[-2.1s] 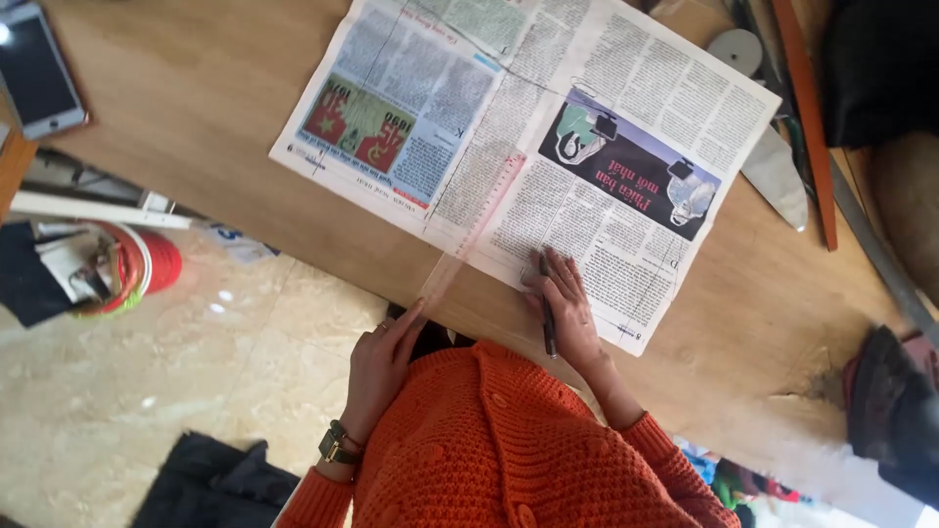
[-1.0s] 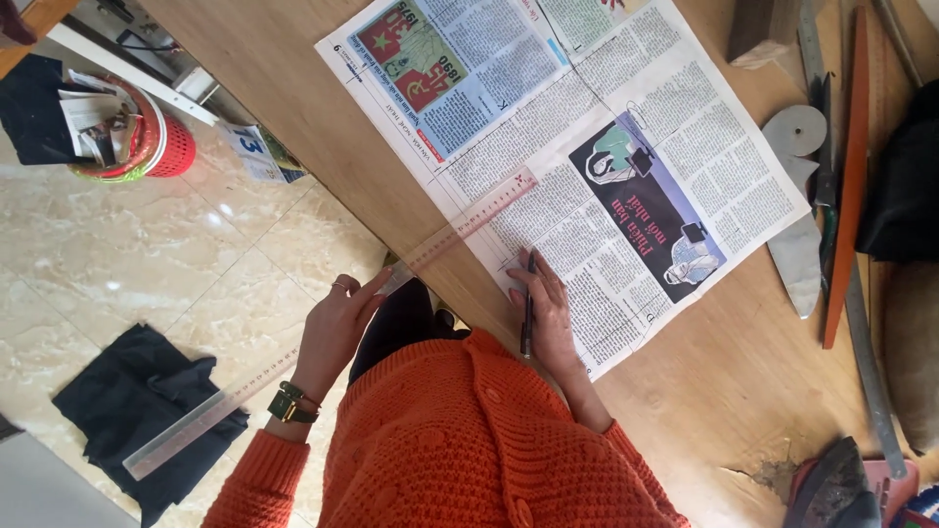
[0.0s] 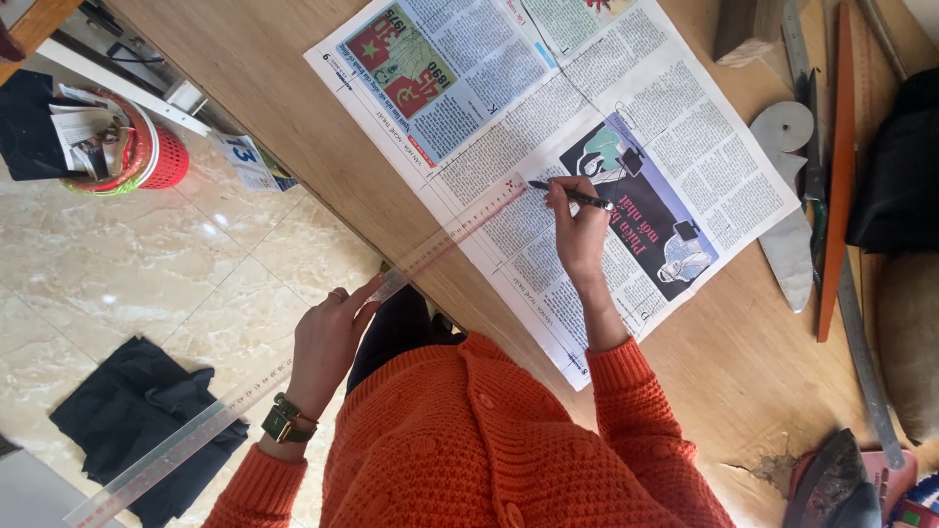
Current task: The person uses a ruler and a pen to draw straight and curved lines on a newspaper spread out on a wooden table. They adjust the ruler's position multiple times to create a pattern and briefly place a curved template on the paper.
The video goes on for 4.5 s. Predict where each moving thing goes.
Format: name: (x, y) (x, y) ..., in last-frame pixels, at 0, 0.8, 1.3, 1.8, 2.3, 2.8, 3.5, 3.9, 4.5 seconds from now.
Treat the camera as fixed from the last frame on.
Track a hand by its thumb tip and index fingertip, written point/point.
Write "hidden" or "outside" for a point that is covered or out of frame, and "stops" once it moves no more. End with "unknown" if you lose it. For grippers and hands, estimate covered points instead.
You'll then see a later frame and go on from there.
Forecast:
clear plastic ruler with red markings: (311, 342) (312, 338) (244, 275) (205, 253) (183, 239) (192, 234) (208, 227) (209, 229) (211, 218)
black pen: (571, 195) (583, 191) (581, 223) (495, 153) (459, 119) (460, 87) (454, 65) (450, 67) (497, 212)
left hand: (376, 305)/(382, 278) (376, 303)/(383, 277) (308, 221)/(308, 197) (291, 204)/(291, 180) (272, 194)/(277, 172) (269, 192)/(273, 171) (278, 196)/(278, 175) (278, 197)/(278, 176) (315, 207)/(317, 167)
right hand: (553, 183)/(550, 183) (568, 175)/(561, 176) (578, 218)/(572, 207) (491, 151)/(490, 141) (457, 114)/(453, 106) (457, 80)/(454, 72) (452, 59)/(444, 58) (446, 59)/(438, 60) (465, 226)/(469, 219)

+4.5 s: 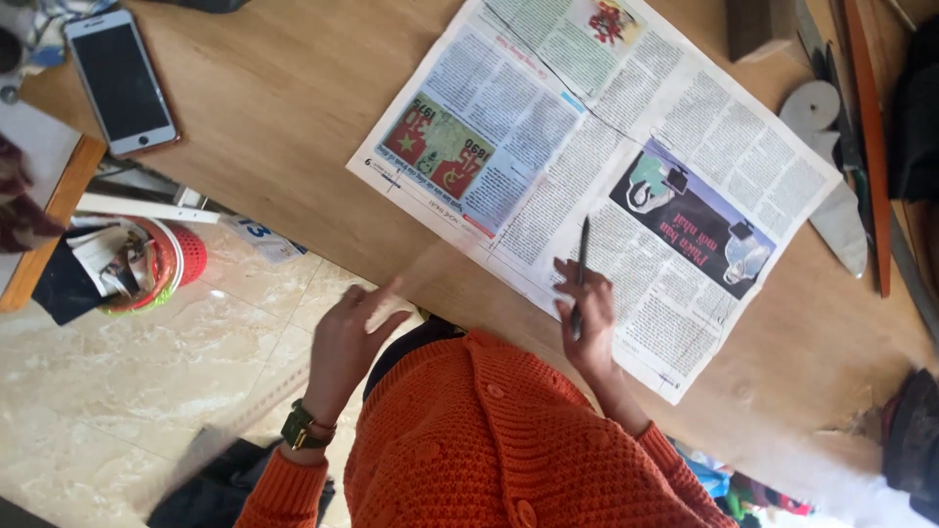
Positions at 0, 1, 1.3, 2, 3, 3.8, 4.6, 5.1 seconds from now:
clear plastic ruler with red markings: (326, 356) (529, 201) (528, 202) (530, 195) (524, 200) (529, 195) (553, 216) (555, 323)
black pen: (581, 276) (643, 261) (644, 262) (645, 260) (490, 100) (644, 234) (700, 319) (691, 289)
left hand: (409, 314)/(402, 277) (492, 211)/(495, 172) (493, 211)/(496, 171) (495, 210)/(497, 171) (496, 208)/(493, 173) (510, 233)/(509, 181) (518, 222)/(512, 200) (555, 333)/(559, 296)
right hand: (554, 297)/(554, 287) (606, 271)/(615, 272) (608, 270)/(618, 273) (613, 267)/(618, 268) (479, 91)/(477, 95) (633, 228)/(635, 231) (711, 334)/(695, 301) (678, 276)/(671, 273)

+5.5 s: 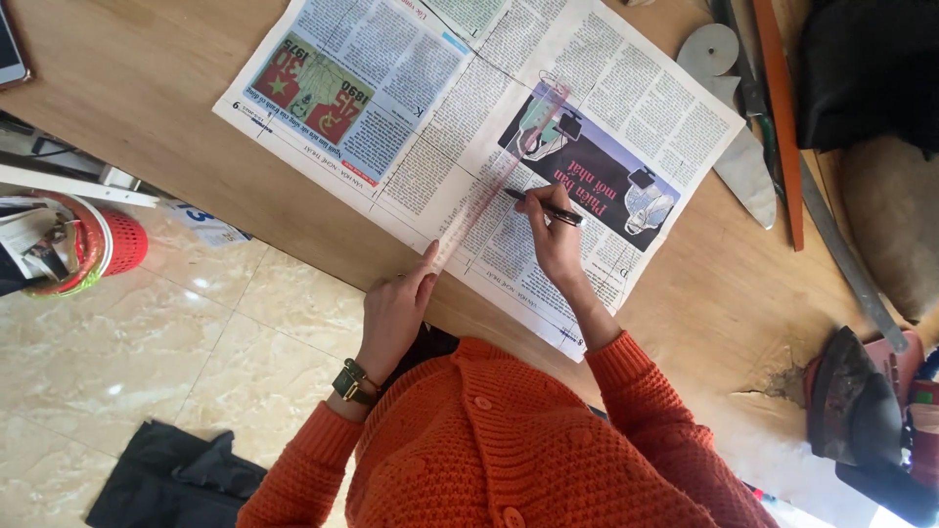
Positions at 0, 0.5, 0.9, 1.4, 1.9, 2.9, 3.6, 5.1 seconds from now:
clear plastic ruler with red markings: (433, 264) (431, 267) (430, 266) (406, 185) (174, 108) (389, 132) stops
black pen: (543, 207) (525, 215) (516, 210) (541, 254) (466, 230) (548, 245) (542, 244) (447, 151)
left hand: (432, 281)/(436, 244) (435, 280)/(437, 242) (433, 281)/(435, 243) (395, 242)/(382, 203) (175, 100)/(173, 93) (321, 114)/(304, 84) (327, 120)/(311, 80) (366, 118)/(320, 82)
right hand: (530, 199)/(528, 199) (507, 210)/(511, 210) (494, 212)/(494, 216) (526, 249)/(517, 238) (445, 229)/(431, 215) (510, 235)/(533, 244) (497, 241)/(529, 239) (434, 139)/(432, 146)

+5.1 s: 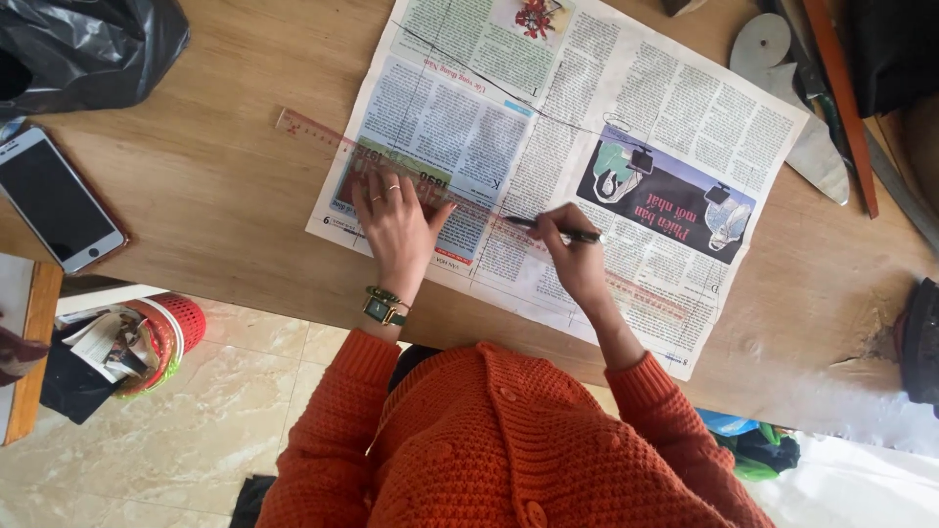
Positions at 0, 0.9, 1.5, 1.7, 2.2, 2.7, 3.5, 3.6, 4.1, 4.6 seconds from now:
black pen: (553, 229) (539, 213) (634, 270) (635, 270) (633, 271) (633, 271) (641, 262) (645, 254) (578, 223) (651, 250)
left hand: (454, 203)/(404, 180) (457, 205)/(404, 180) (467, 216)/(453, 192) (471, 219)/(449, 199) (470, 219)/(446, 192) (470, 217)/(445, 189) (499, 248)/(512, 237) (524, 269)/(527, 244) (532, 286)/(532, 244) (525, 279)/(531, 243)
right hand: (537, 219)/(536, 226) (518, 217)/(526, 215) (602, 274)/(611, 266) (603, 269)/(613, 265) (601, 266)/(612, 268) (603, 265)/(613, 266) (638, 248)/(622, 246) (640, 239)/(622, 242) (559, 213)/(555, 221) (631, 231)/(627, 212)

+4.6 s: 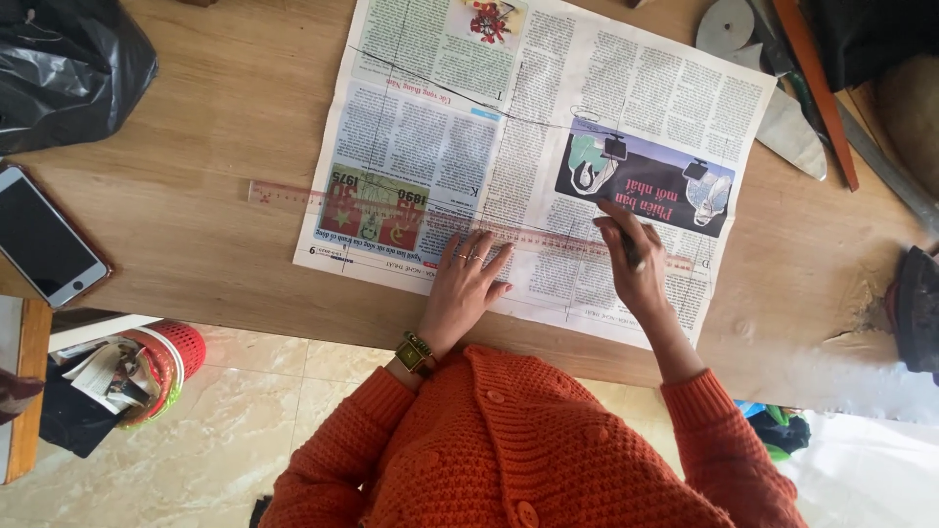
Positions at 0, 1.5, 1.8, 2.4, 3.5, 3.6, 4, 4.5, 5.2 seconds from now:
black pen: (627, 242) (626, 252) (626, 250) (627, 250) (631, 250) (634, 248) (635, 245) (567, 218) (390, 164)
left hand: (507, 283)/(508, 247) (464, 258)/(445, 216) (464, 257)/(444, 215) (462, 258)/(443, 214) (463, 257)/(445, 214) (464, 257)/(445, 214) (464, 257)/(446, 214) (463, 256)/(444, 213) (479, 262)/(451, 228)
right hand: (605, 225)/(599, 207) (586, 256)/(613, 252) (587, 255)/(614, 250) (588, 254)/(615, 249) (589, 252)/(616, 247) (593, 250)/(619, 245) (600, 248)/(620, 241) (552, 208)/(549, 201) (368, 166)/(368, 163)

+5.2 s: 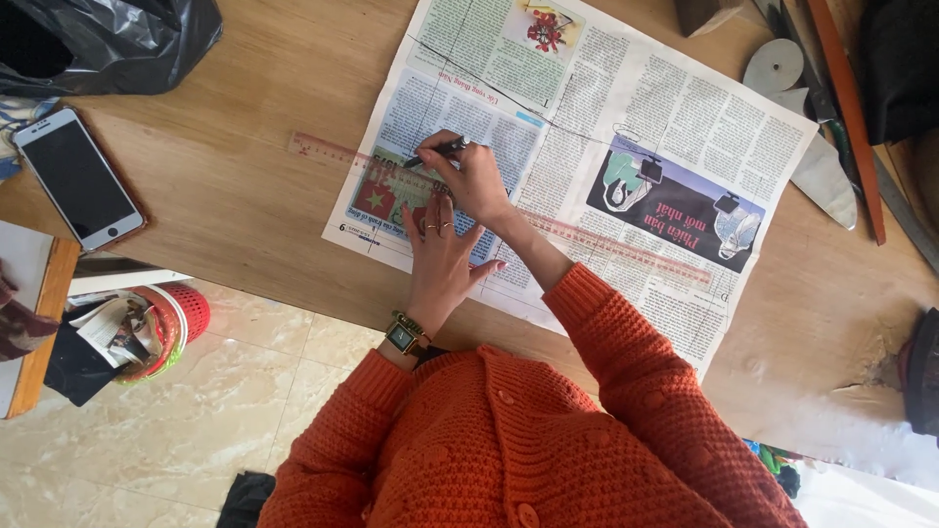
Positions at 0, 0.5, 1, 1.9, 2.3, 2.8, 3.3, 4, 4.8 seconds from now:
black pen: (436, 153) (525, 181) (556, 193) (644, 294) (642, 294) (655, 299) (647, 272) (558, 213) (640, 287)
left hand: (505, 262)/(482, 224) (505, 261)/(491, 212) (506, 260)/(493, 210) (507, 257)/(499, 209) (506, 256)/(498, 208) (514, 248)/(498, 215) (543, 281)/(539, 235) (539, 280)/(539, 235) (535, 266)/(533, 228)
right hand: (415, 152)/(415, 149) (505, 190)/(508, 184) (528, 192)/(541, 198) (603, 285)/(625, 270) (607, 283)/(627, 269) (636, 275)/(644, 266) (634, 256)/(632, 264) (541, 203)/(547, 210) (610, 291)/(622, 282)

